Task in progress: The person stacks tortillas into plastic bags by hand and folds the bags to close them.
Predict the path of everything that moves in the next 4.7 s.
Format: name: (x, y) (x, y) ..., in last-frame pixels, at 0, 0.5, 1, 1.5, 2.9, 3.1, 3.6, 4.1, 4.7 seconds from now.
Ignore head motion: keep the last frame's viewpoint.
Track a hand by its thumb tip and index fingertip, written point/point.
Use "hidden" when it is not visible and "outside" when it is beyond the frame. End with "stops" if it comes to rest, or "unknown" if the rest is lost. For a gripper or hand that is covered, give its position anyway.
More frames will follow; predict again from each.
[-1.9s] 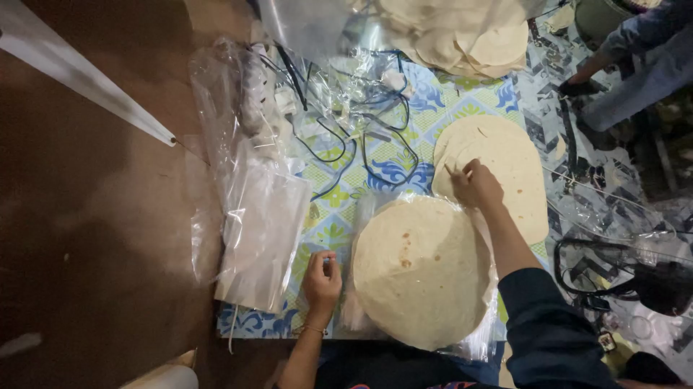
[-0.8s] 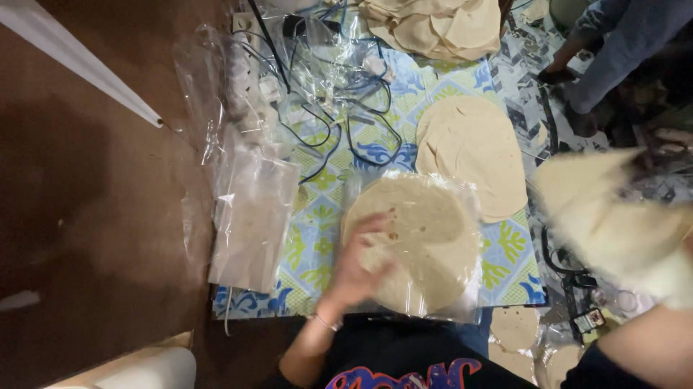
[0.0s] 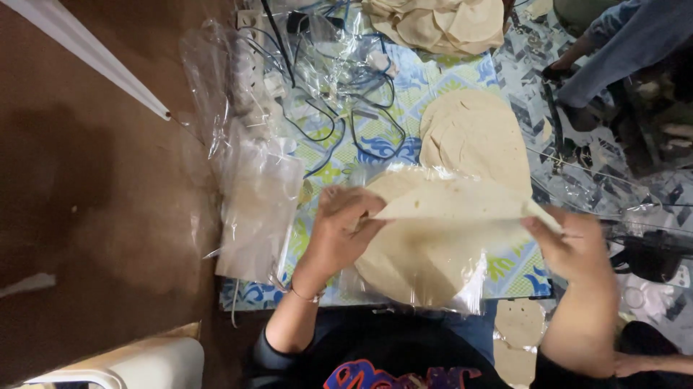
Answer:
tortilla with brown spots: (455, 211) (424, 243) (422, 240) (425, 242) (422, 238) stops
clear plastic sheet: hidden hidden hidden hidden hidden (264, 212) (265, 216) (415, 242) (424, 242)
left hand: (386, 224)/(380, 216) (368, 274)/(370, 262) (370, 236)/(360, 220) (377, 229)/(369, 216) (370, 232)/(352, 212) (368, 248)/(353, 229) (271, 214)/(266, 211) (430, 259)/(425, 241) (396, 255)/(374, 226)
right hand: (528, 226)/(523, 220) (475, 299)/(454, 282) (476, 237)/(487, 225) (472, 238)/(487, 216) (472, 237)/(493, 219) (471, 246)/(496, 228) (474, 245)/(500, 225) (494, 227)/(468, 218) (479, 251)/(479, 252)

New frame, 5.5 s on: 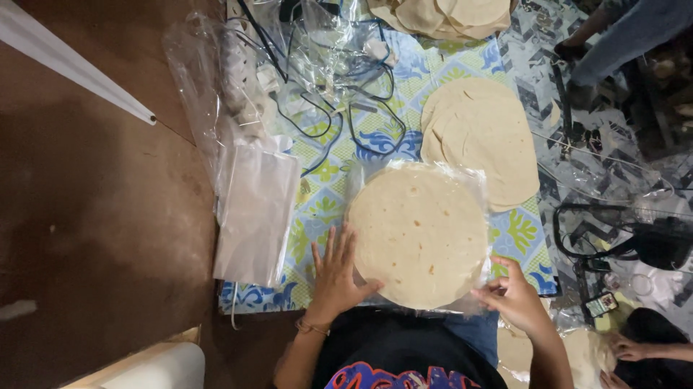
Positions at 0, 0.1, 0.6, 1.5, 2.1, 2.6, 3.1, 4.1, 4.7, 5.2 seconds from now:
wrinkled pale tortilla: (487, 143) (487, 143) (487, 143) (506, 147) (616, 229) (487, 225) (417, 234) stops
clear plastic sheet: hidden hidden hidden hidden hidden hidden (254, 218) (258, 222) (254, 223) (368, 222)
left hand: (383, 281)/(352, 230) (381, 277)/(350, 226) (373, 263)/(348, 229) (328, 252)/(321, 237) (373, 246)/(348, 211) (420, 239)/(413, 233) (373, 278)/(379, 269) (269, 237)/(258, 228) (222, 213)/(220, 211) (390, 254)/(391, 240)
right hand: (475, 286)/(496, 259) (483, 276)/(508, 254) (445, 223)/(458, 197) (511, 143)/(509, 143) (619, 228)/(609, 232) (533, 231)/(537, 207) (471, 281)/(457, 266) (477, 272)/(472, 259) (461, 266)/(455, 254) (415, 252)/(402, 237)

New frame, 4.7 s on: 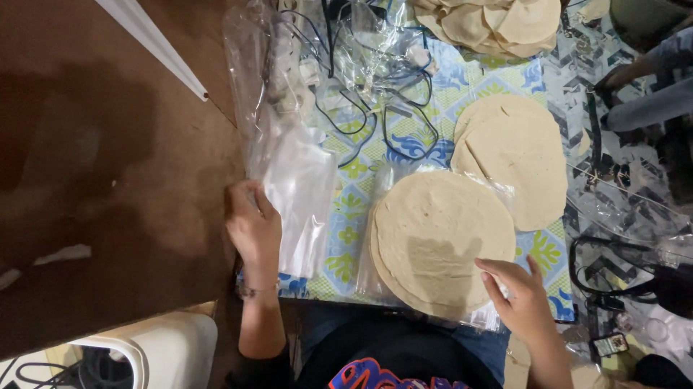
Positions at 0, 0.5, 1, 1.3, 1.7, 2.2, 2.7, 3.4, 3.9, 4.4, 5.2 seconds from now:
clear plastic sheet: (292, 205) (405, 220) (449, 247) (438, 243) (434, 243) (431, 243) (483, 257) (349, 223) (444, 253) (479, 241) (474, 240)
clear plastic sheet: hidden hidden hidden hidden hidden hidden (355, 222) (279, 311) (292, 238) (290, 232) (290, 232)
left hand: (259, 191)/(258, 189) (420, 255)/(424, 242) (391, 261)/(382, 235) (427, 273)/(419, 242) (436, 269)/(438, 258) (455, 297)/(452, 263) (320, 212)/(325, 208) (222, 361)/(239, 315) (313, 220)/(317, 206) (397, 223)/(388, 216) (374, 262)/(371, 256)
right hand: (483, 278)/(479, 265) (440, 258)/(428, 241) (498, 276)/(493, 268) (474, 275)/(474, 268) (454, 289)/(455, 266) (452, 273)/(462, 279) (552, 268)/(547, 266) (369, 165)/(349, 153) (475, 228)/(411, 224) (517, 214)/(520, 205) (519, 229)/(527, 225)

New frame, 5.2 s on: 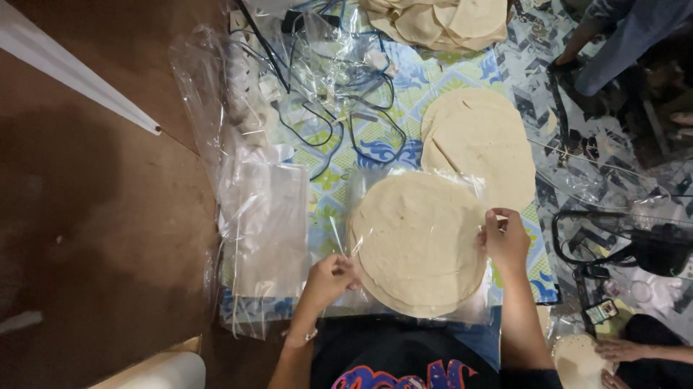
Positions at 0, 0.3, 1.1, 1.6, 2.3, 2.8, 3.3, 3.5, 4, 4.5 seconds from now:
clear plastic sheet: (417, 244) (419, 242) (421, 215) stops
plain pale tortilla: hidden hidden (480, 149) (482, 151) (588, 162) (458, 280) (391, 269) (383, 266) (428, 264) (448, 290)
left hand: (354, 271)/(351, 265) (358, 289)/(351, 279) (327, 275)/(318, 261) (272, 265)/(259, 252) (460, 227)/(457, 190) (417, 258)/(423, 241) (372, 262)/(375, 249) (303, 240)/(303, 225) (391, 254)/(344, 223) (401, 284)/(440, 271)
right hand: (487, 216)/(495, 211) (476, 272)/(494, 245) (444, 164)/(460, 144) (490, 144)/(491, 143) (657, 169)/(635, 149) (517, 219)/(462, 209) (419, 273)/(412, 248) (468, 261)/(458, 253) (493, 267)/(478, 261) (487, 261)/(478, 246)

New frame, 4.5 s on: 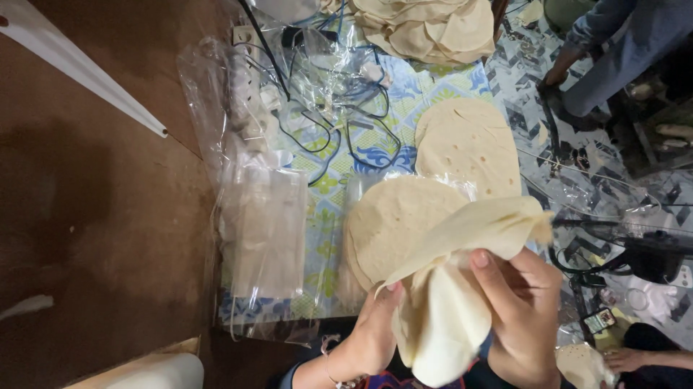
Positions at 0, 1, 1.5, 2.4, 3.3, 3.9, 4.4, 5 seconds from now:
clear plastic sheet: (265, 255) (265, 255) (265, 255) (265, 255) (265, 255) (261, 244) (263, 204) hidden
plain pale tortilla: (444, 286) (365, 255) (286, 285) (424, 233) stops
tortilla with brown spots: hidden (577, 259) (494, 141) (486, 138) stops
left hand: (398, 280)/(436, 268) (262, 259)/(284, 242) (238, 309)/(257, 290) (360, 203)/(379, 204) (372, 250)/(358, 224) (280, 245)/(264, 237) (263, 207)/(246, 203) (289, 239)/(286, 230)
right hand: (480, 257)/(472, 243) (544, 182)/(541, 156) (495, 159)/(492, 146) (477, 227)/(475, 221) (474, 246)/(488, 243) (487, 249)/(512, 232) (444, 251)/(452, 234) (452, 257)/(455, 239)

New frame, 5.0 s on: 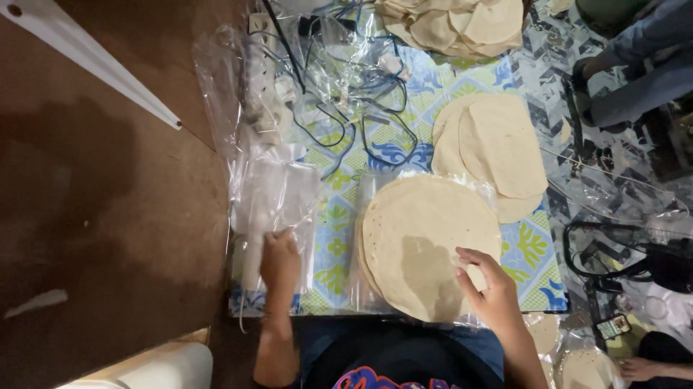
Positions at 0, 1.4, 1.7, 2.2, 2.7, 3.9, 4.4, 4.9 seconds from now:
clear plastic sheet: (284, 216) (358, 222) (404, 226) (406, 240) (413, 242) (468, 267) (441, 234) (430, 243)
left hand: (293, 239)/(290, 230) (338, 229)/(348, 232) (355, 241)/(367, 244) (342, 231)/(325, 218) (426, 273)/(424, 264) (402, 263)/(402, 251) (371, 251)/(358, 252) (350, 263)/(348, 258)
right hand: (458, 269)/(462, 250) (430, 282)/(425, 259) (458, 270)/(442, 243) (468, 267)/(464, 267) (441, 263)/(452, 276) (541, 283)/(520, 270) (515, 241)/(520, 248) (489, 235)/(494, 241)

